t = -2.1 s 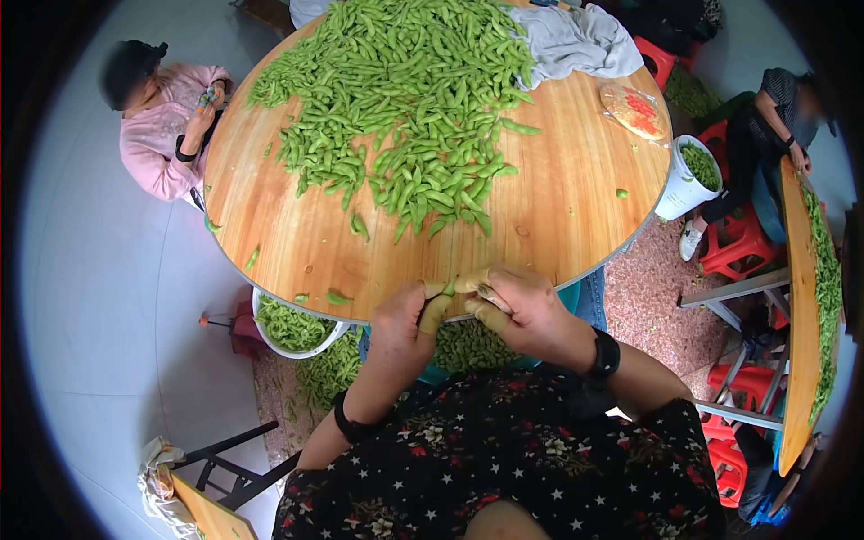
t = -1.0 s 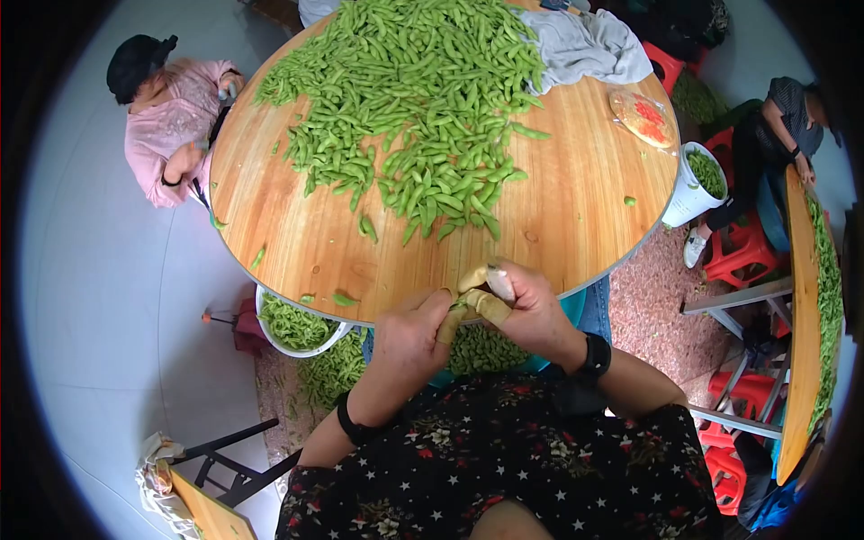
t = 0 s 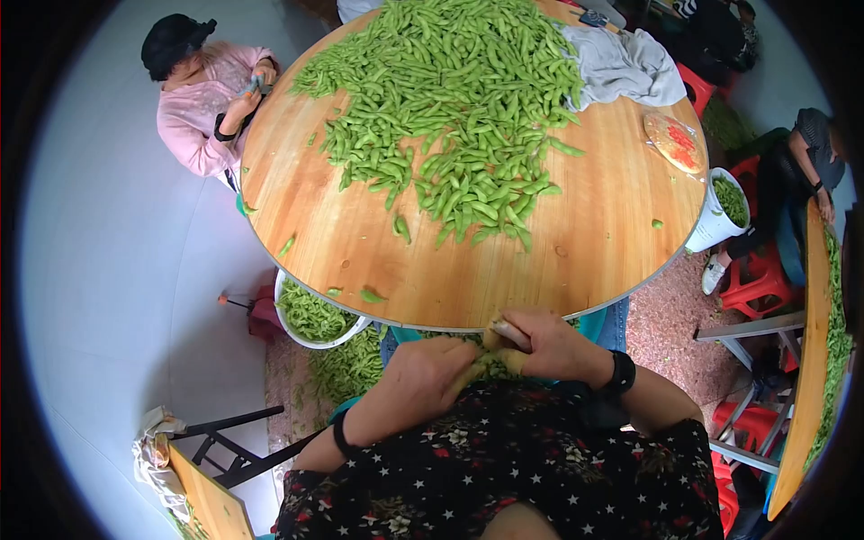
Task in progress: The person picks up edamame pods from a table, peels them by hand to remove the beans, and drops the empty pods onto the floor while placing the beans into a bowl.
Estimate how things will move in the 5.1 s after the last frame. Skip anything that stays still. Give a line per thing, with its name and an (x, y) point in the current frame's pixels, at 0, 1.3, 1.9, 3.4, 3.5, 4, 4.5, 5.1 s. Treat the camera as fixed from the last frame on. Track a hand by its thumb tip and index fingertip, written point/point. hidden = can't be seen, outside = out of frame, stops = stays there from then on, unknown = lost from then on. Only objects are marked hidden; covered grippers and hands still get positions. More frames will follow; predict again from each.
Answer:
small metal peeling blade: (512, 332) (496, 287) (502, 297) (533, 270) (529, 277) (521, 286) (518, 320) (505, 297)
green edamame pod: hidden (475, 274) (483, 287) (492, 300) (493, 301) (484, 296) (451, 341) hidden
green edamame pod: (401, 228) (401, 228) (401, 228) (401, 228) (401, 228) (401, 228) (401, 228) (420, 232)
left hand: (475, 371)/(467, 363) (463, 297)/(466, 304) (477, 295)/(475, 274) (475, 305)/(479, 290) (483, 307)/(485, 286) (487, 316)/(483, 314) (440, 356)/(434, 350) (417, 257)/(428, 233)
right hand: (501, 351)/(502, 344) (492, 294)/(483, 297) (496, 303)/(493, 304) (511, 280)/(508, 282) (508, 293)/(506, 297) (499, 298)/(495, 295) (500, 339)/(495, 333) (497, 310)/(484, 307)

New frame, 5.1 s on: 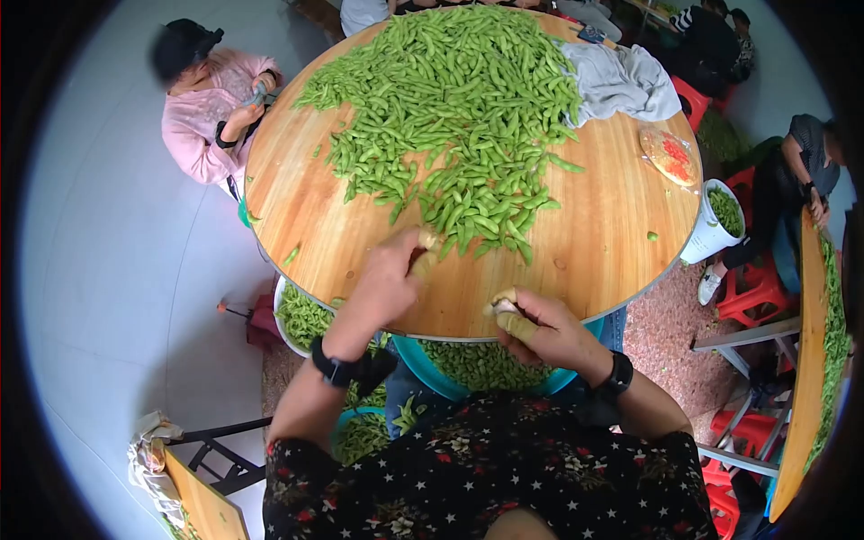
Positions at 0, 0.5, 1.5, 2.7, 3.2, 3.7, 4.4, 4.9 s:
small metal peeling blade: (506, 306) (492, 310) (487, 318) (478, 293) (510, 314) (515, 323) (526, 300) (508, 284)
green edamame pod: (427, 243) (473, 299) (460, 308) (461, 298) hidden hidden hidden hidden
short green edamame pod: (375, 305) (375, 305) (375, 305) (375, 305) (421, 282) hidden hidden hidden
left hand: (421, 269)/(432, 245) (461, 303)/(462, 288) (451, 316)/(452, 304) (440, 317)/(445, 310) (417, 290)/(414, 286) (387, 211)/(372, 182) (390, 157)/(404, 144) (465, 283)/(481, 251)
right hand: (499, 319)/(486, 317) (489, 316)/(475, 307) (491, 331)/(481, 309) (469, 303)/(467, 316) (502, 316)/(515, 312) (505, 339)/(496, 329) (517, 310)/(499, 303) (503, 291)/(485, 269)

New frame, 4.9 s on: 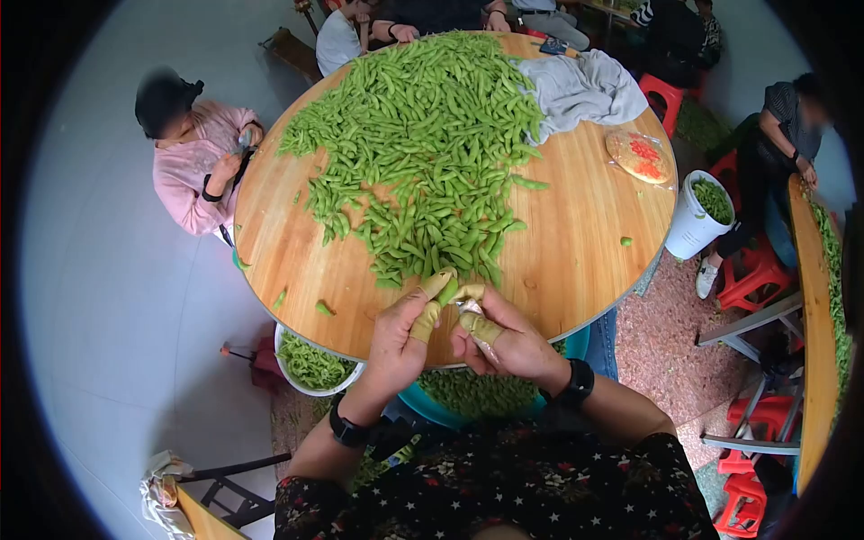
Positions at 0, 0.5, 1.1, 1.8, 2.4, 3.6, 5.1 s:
small metal peeling blade: (471, 309) (474, 339) (471, 328) (478, 339) (484, 374) (455, 320) (485, 339)
green edamame pod: (447, 290) (464, 333) (456, 321) (466, 341) hidden hidden hidden
green edamame pod: hidden hidden hidden hidden hidden (433, 295) (452, 345)
left hand: (430, 313)/(442, 280) (446, 353)/(456, 315) (448, 337)/(448, 321) (457, 360)/(458, 354) (326, 243)/(335, 228) (421, 314)/(430, 281) (440, 356)/(445, 344)
right hand: (465, 317)/(449, 297) (467, 341)/(453, 335) (466, 330)/(455, 335) (480, 346)/(478, 334) (481, 383)/(472, 376) (450, 313)/(436, 311) (466, 360)/(468, 342)

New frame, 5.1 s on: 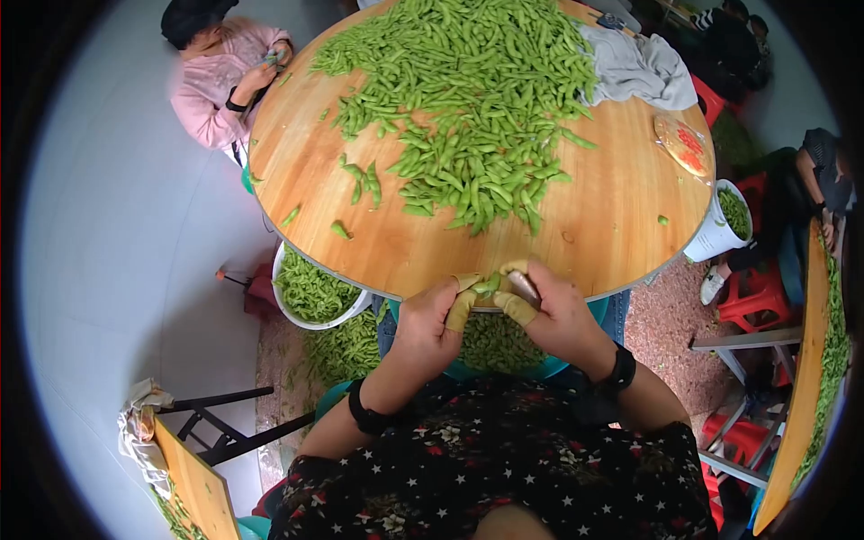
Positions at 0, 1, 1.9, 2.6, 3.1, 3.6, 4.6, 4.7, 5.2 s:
small metal peeling blade: (522, 285) (516, 265) (536, 315) (502, 316) (506, 290) (498, 279) (498, 282) stops
green edamame pod: (486, 285) (477, 267) hidden hidden hidden hidden hidden hidden hidden
green edamame pod: hidden hidden hidden (473, 334) (473, 303) (472, 267) (476, 271) (480, 274) (482, 285)
left hand: (471, 296)/(479, 283) (464, 279)/(462, 268) (447, 331)/(455, 321) (468, 347)/(468, 340) (476, 317)/(477, 286) (461, 275)/(467, 255) (468, 282)/(468, 270) (470, 284)/(469, 274) (473, 294)/(465, 294)
right hand: (499, 304)/(503, 286) (480, 275)/(483, 264) (518, 327)/(512, 321) (480, 338)/(484, 320) (482, 309)/(479, 304) (491, 292)/(487, 267) (497, 298)/(491, 268) (499, 302)/(492, 268) (505, 304)/(499, 281)

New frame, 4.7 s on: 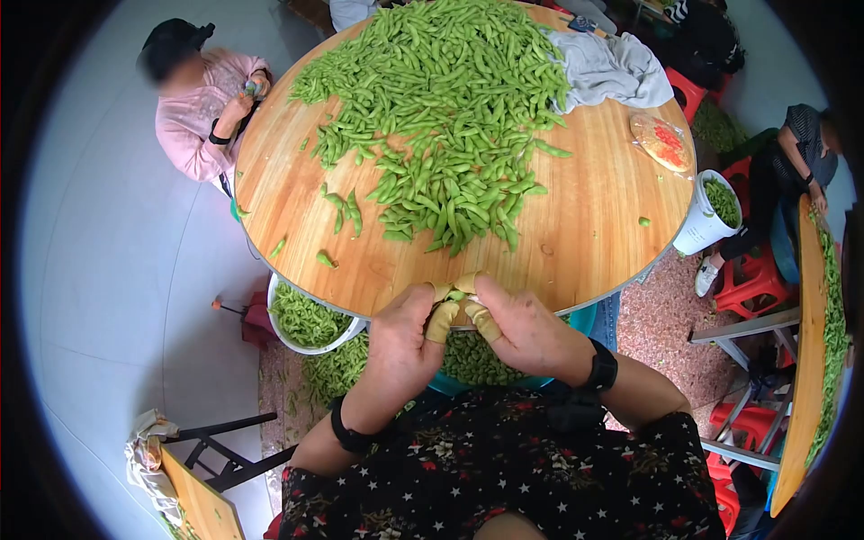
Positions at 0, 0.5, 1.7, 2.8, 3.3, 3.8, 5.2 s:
small metal peeling blade: (474, 302) (475, 308) (489, 283) (492, 296) (471, 311) (459, 303) (460, 296)
green edamame pod: (456, 296) (459, 307) (465, 301) (457, 304) (448, 301) (428, 295) hidden
left hand: (447, 307)/(445, 297) (451, 316)/(443, 316) (444, 314)/(448, 306) (444, 302)/(454, 310) (449, 312)/(447, 316) (419, 302)/(425, 314) (398, 285)/(402, 269)
right hand: (477, 321)/(468, 289) (484, 323)/(475, 301) (464, 305)/(462, 293) (462, 308)/(462, 297) (460, 318)/(455, 301) (440, 314)/(434, 305) (450, 310)/(438, 298)

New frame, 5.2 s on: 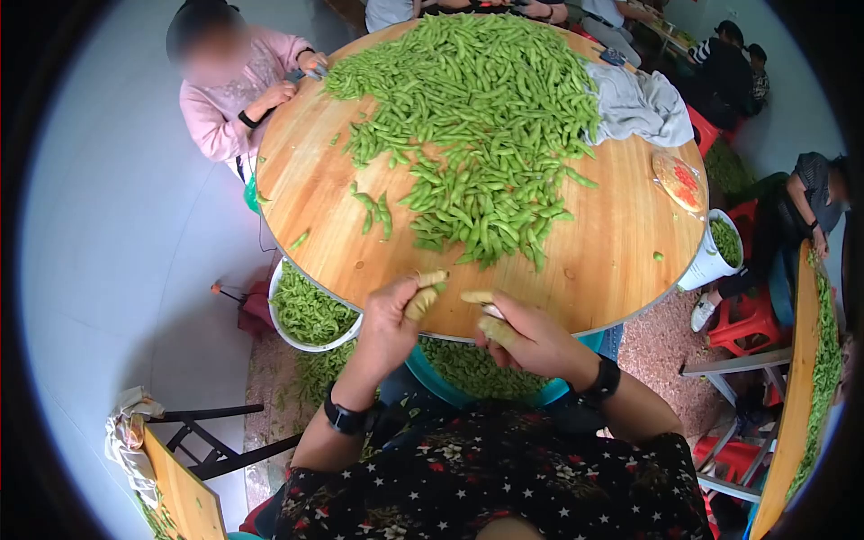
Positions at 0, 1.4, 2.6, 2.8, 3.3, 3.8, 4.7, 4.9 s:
small metal peeling blade: (493, 310) (503, 285) (502, 310) (505, 312) (521, 306) (495, 332) (495, 313) (501, 314)
green edamame pod: hidden hidden (481, 302) (486, 298) (490, 309) (483, 339) hidden hidden
left hand: (431, 294)/(437, 279) (389, 233)/(401, 215) (464, 306)/(483, 283) (473, 318)/(474, 288) (469, 320)/(477, 304) (473, 357)/(477, 346) (463, 303)/(467, 288) (467, 306)/(470, 291)
right hand: (483, 323)/(470, 310) (499, 294)/(479, 288) (503, 304)/(483, 304) (499, 301)/(480, 302) (494, 323)/(501, 308) (494, 340)/(496, 329) (490, 321)/(475, 311) (495, 322)/(488, 317)

